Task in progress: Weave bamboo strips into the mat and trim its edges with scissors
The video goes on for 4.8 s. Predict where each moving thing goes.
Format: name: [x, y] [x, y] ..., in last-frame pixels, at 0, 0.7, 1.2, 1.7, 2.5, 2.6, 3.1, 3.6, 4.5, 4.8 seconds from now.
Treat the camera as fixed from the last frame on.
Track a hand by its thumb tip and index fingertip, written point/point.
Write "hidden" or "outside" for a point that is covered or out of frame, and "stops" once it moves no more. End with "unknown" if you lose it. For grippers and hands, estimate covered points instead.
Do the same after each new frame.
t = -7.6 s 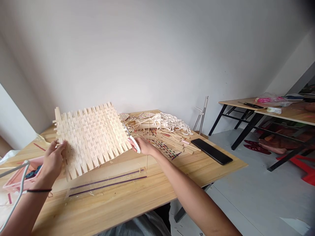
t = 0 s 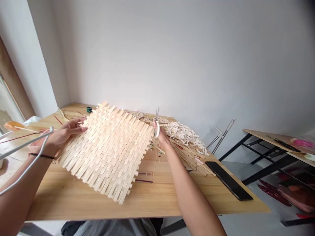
large woven bamboo mat: [107, 151] [103, 116] [108, 118] [102, 111] [101, 111] [102, 110] [94, 102] [79, 99] [90, 101] [90, 103]
white-handled scissors: [157, 125] [145, 128] [152, 126] [150, 129] [142, 129] [144, 129] [143, 130] [124, 140] stops
right hand: [153, 121]/[151, 130] [140, 126]/[141, 130] [142, 127]/[147, 129] [143, 128]/[145, 131] [135, 132]/[139, 135] [136, 129]/[140, 134] [136, 130]/[139, 135] [118, 135]/[117, 149] stops

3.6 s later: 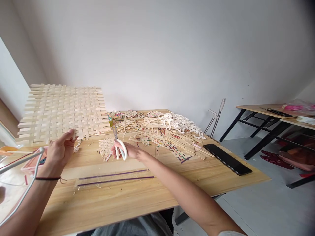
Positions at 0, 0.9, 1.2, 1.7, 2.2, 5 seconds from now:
large woven bamboo mat: [64, 113] [75, 113] [76, 114] [75, 113] [70, 116] [94, 130]
white-handled scissors: [118, 144] [119, 143] [119, 143] [118, 144] [121, 141] [141, 132]
left hand: [75, 131]/[70, 131] [89, 134]/[85, 137] [88, 135]/[84, 139] [84, 133]/[80, 138] [80, 131]/[79, 135] [80, 136]/[75, 136]
right hand: [111, 140]/[113, 153] [113, 139]/[113, 151] [112, 139]/[114, 152] [111, 142]/[113, 152] [115, 137]/[115, 148] [134, 133]/[137, 138]

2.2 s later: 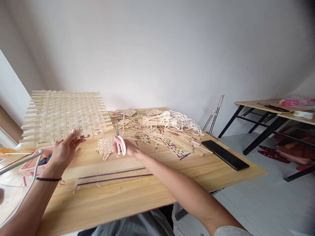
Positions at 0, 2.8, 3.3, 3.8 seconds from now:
large woven bamboo mat: [67, 116] [92, 130] stops
white-handled scissors: [119, 140] [139, 131] stops
left hand: [77, 131]/[77, 135] [77, 136]/[73, 136] [80, 136]/[78, 134] [79, 138]/[78, 136]
right hand: [113, 136]/[114, 147] [132, 132]/[135, 137] stops

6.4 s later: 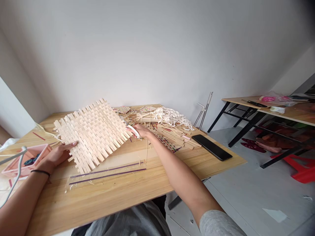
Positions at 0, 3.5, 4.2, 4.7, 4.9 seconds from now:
large woven bamboo mat: [93, 133] [106, 109] [99, 86] [97, 110] [92, 111]
white-handled scissors: [130, 128] [139, 117] [135, 107] [121, 121] [119, 122]
left hand: [79, 145]/[81, 141] [70, 134]/[74, 130] [65, 98]/[70, 94] [93, 120]/[90, 118] [88, 120]/[86, 118]
right hand: [125, 129]/[133, 135] [131, 118]/[135, 120] [125, 104]/[127, 107] [111, 118]/[115, 122] [109, 120]/[113, 125]

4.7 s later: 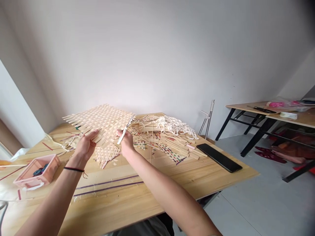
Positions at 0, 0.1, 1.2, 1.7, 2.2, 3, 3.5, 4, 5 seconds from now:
large woven bamboo mat: [102, 122] [98, 122] [87, 122] [89, 123] [89, 125] stops
white-handled scissors: [125, 131] [122, 132] [137, 135] [136, 135] [135, 137] stops
left hand: [99, 130]/[96, 129] [94, 131]/[93, 129] [85, 141]/[81, 138] [82, 139]/[81, 137] stops
right hand: [115, 129]/[119, 132] [113, 131]/[117, 135] [133, 134]/[134, 139] [132, 135]/[134, 142] [129, 138]/[136, 143] [128, 139]/[137, 144] [128, 140]/[136, 145] [128, 140]/[135, 145] [129, 135]/[131, 142]

